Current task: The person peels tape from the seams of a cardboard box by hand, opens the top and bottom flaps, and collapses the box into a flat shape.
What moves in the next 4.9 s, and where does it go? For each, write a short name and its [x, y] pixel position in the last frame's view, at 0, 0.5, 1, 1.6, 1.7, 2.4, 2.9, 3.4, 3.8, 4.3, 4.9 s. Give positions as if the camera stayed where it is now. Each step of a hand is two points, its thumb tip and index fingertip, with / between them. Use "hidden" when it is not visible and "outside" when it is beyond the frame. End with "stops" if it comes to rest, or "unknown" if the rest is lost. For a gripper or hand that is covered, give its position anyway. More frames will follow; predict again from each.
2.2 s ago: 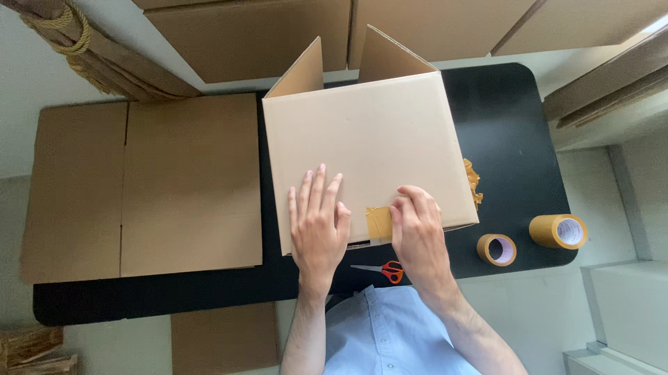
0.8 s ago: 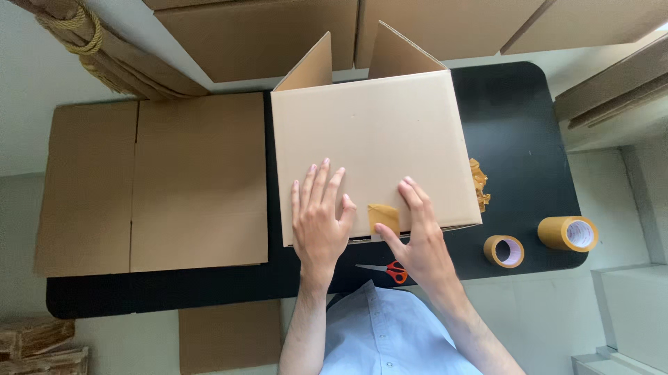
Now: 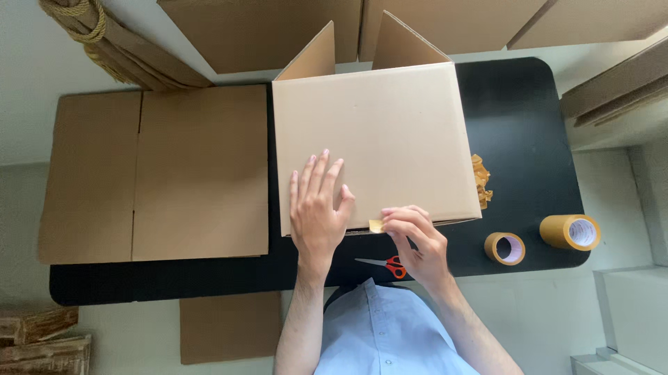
cardboard box: [374, 148] [377, 147] [377, 147] [376, 147] [376, 146] [375, 148] [375, 142] [377, 155] [371, 170] [358, 145] [362, 172]
strip of brown tape: [377, 226] [381, 240] [383, 247] [378, 251] [378, 251] [394, 245] [407, 237] [384, 214] [379, 164] [360, 137] [361, 162]
left hand: [345, 188]/[341, 162] [376, 241]/[372, 203] [373, 238]/[369, 206] [371, 236]/[368, 206] [370, 236]/[368, 206] [370, 236]/[366, 208] [333, 235]/[270, 227] [322, 215]/[282, 205] [316, 152]/[272, 152] [316, 128]/[272, 116] [324, 143]/[307, 129]
right hand: [386, 229]/[380, 227] [383, 244]/[383, 237] [383, 256]/[385, 258] [383, 262]/[383, 265] [382, 263]/[382, 265] [407, 253]/[405, 253] [413, 238]/[416, 238] [423, 211]/[426, 213] [417, 127]/[422, 117] [377, 84]/[429, 45] [379, 116]/[385, 112]

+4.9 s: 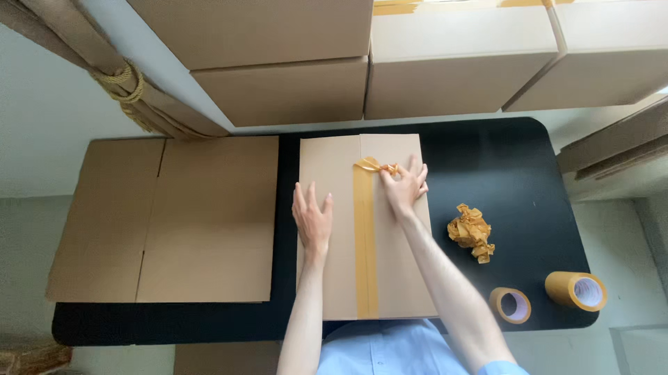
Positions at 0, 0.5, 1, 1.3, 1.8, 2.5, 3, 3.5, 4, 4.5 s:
strip of brown tape: [364, 214] [362, 223] [363, 226] [363, 237] [363, 248] [363, 249] [363, 248] [364, 256] [362, 270] [365, 269]
left hand: [329, 196]/[313, 182] [350, 244]/[346, 220] [348, 243]/[347, 220] [348, 243]/[346, 220] [347, 243]/[345, 221] [347, 241]/[344, 220] [347, 241]/[343, 218] [346, 243]/[342, 219] stops
right hand: [382, 171]/[387, 167] [376, 187]/[368, 165] [370, 211]/[360, 197] [360, 234]/[356, 229] [373, 227]/[367, 218] [363, 220]/[356, 220] [361, 226]/[358, 208] [352, 243]/[361, 228] [364, 259]/[363, 256] [361, 259]/[370, 232]

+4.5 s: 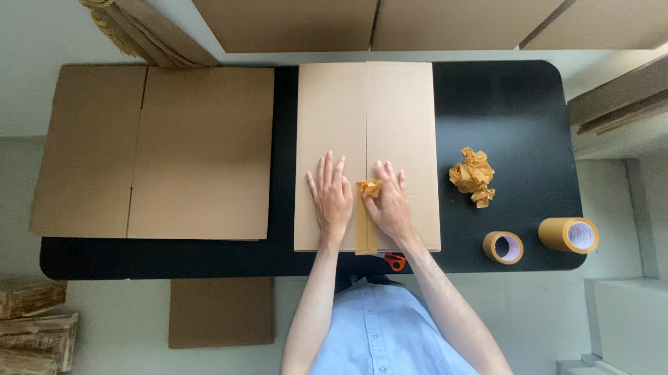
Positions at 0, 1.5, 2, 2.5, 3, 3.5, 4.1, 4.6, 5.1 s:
cardboard box: [366, 156] [366, 154] [364, 153] [367, 154] [372, 157] [391, 157] [388, 147] [385, 147] [384, 154]
strip of brown tape: [366, 205] [367, 223] [364, 249] [366, 282] [448, 258] [486, 208] [481, 185] [477, 192] [482, 185]
left hand: [343, 179]/[343, 157] [349, 183]/[344, 160] [349, 181]/[341, 160] [349, 182]/[340, 162] [354, 192]/[356, 178] [432, 196]/[426, 177] [418, 185]/[412, 163] stops
right hand: [363, 195]/[374, 167] [363, 223]/[366, 204] [362, 265]/[363, 251] [365, 291]/[368, 279] [452, 268]/[457, 254] [495, 215]/[504, 202] [468, 185]/[480, 179] [480, 184]/[490, 183] [488, 189]/[490, 180]

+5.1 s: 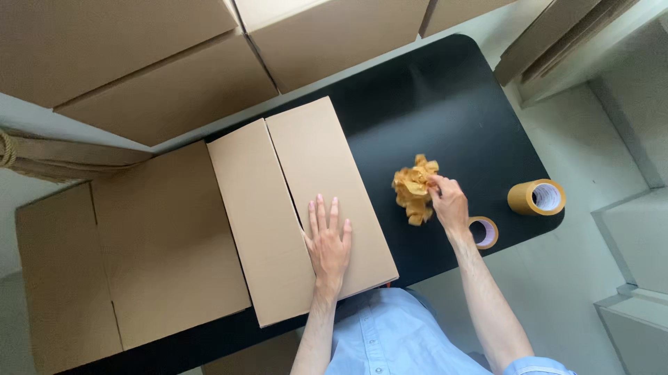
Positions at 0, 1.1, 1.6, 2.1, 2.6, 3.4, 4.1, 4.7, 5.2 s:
cardboard box: [300, 209] [293, 215] [284, 225] [299, 220] [302, 223] [282, 238] [305, 209] [295, 208] [293, 198]
crumpled ball of brown tape: [415, 187] [422, 208] stops
left hand: [347, 223]/[337, 200] [299, 253]/[285, 233] [295, 256]/[281, 235] [316, 259]/[273, 233] [289, 276]/[248, 235] [261, 310]/[262, 284] [314, 223]/[315, 223] [316, 223]/[312, 227] [314, 223]/[311, 226]
right hand: [430, 190]/[428, 181] [311, 297]/[322, 239] [352, 291]/[347, 230] [393, 272]/[404, 218] [408, 268]/[409, 221] [389, 261]/[376, 241] [315, 201]/[315, 175] [291, 160]/[290, 129] [276, 123]/[274, 86]

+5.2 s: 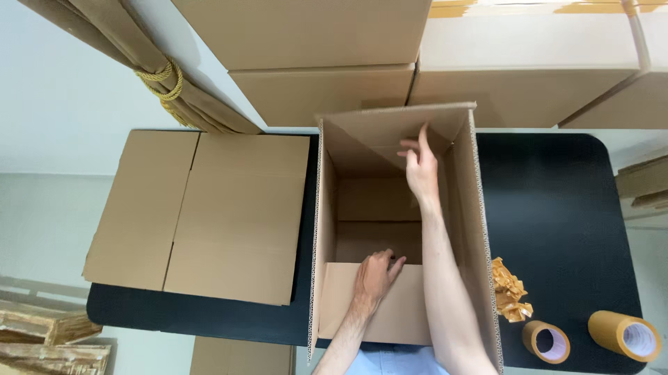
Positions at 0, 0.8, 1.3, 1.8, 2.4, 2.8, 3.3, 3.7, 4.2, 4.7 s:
cardboard box: [397, 229] [396, 232] [403, 243] [405, 245] [410, 226] [380, 227] [387, 231] [372, 232] [373, 226] [391, 238]
left hand: [403, 260]/[394, 261] [395, 257]/[392, 265] [417, 324]/[413, 324] [419, 370]/[415, 367] outside/[502, 351] [488, 331]/[474, 339] [296, 314]/[302, 302] [260, 301]/[263, 294] [312, 300]/[303, 290] [462, 333]/[457, 290]
right hand: [412, 155]/[426, 122] [405, 292]/[406, 265] [423, 335]/[430, 318] [427, 357]/[432, 348] outside/[517, 365] [484, 328]/[481, 306] [506, 320]/[503, 299] [468, 320]/[500, 302] [498, 321]/[474, 291] [478, 309]/[471, 285]

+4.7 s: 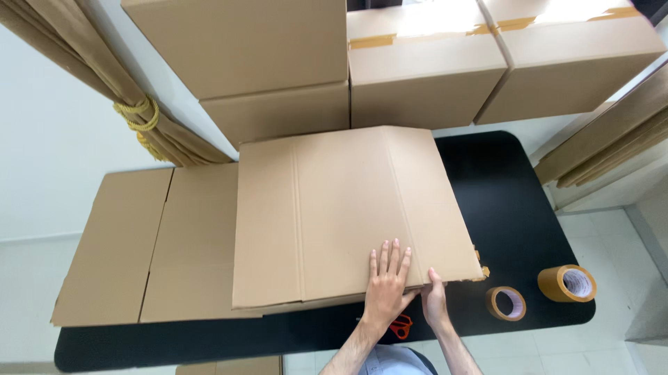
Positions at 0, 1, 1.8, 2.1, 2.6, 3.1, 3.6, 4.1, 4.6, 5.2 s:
cardboard box: [350, 219] [393, 199] [362, 191] [356, 191] [369, 181] [368, 177] [365, 178] [364, 181] [366, 176] [367, 171]
left hand: [421, 289]/[408, 249] [375, 285]/[344, 243] [309, 274]/[287, 243] [303, 269]/[288, 238] [302, 264]/[284, 237] [301, 264]/[282, 231] [306, 299]/[285, 306] [359, 184]/[354, 185] [343, 172]/[334, 156] [343, 175]/[334, 145]
right hand: [432, 269]/[425, 254] [365, 275]/[364, 254] [303, 291]/[296, 271] [385, 248]/[381, 228] [448, 215]/[466, 182] [387, 223]/[386, 192] [384, 224]/[385, 193] [363, 166]/[362, 153] [350, 163]/[357, 138] [350, 133]/[355, 101]

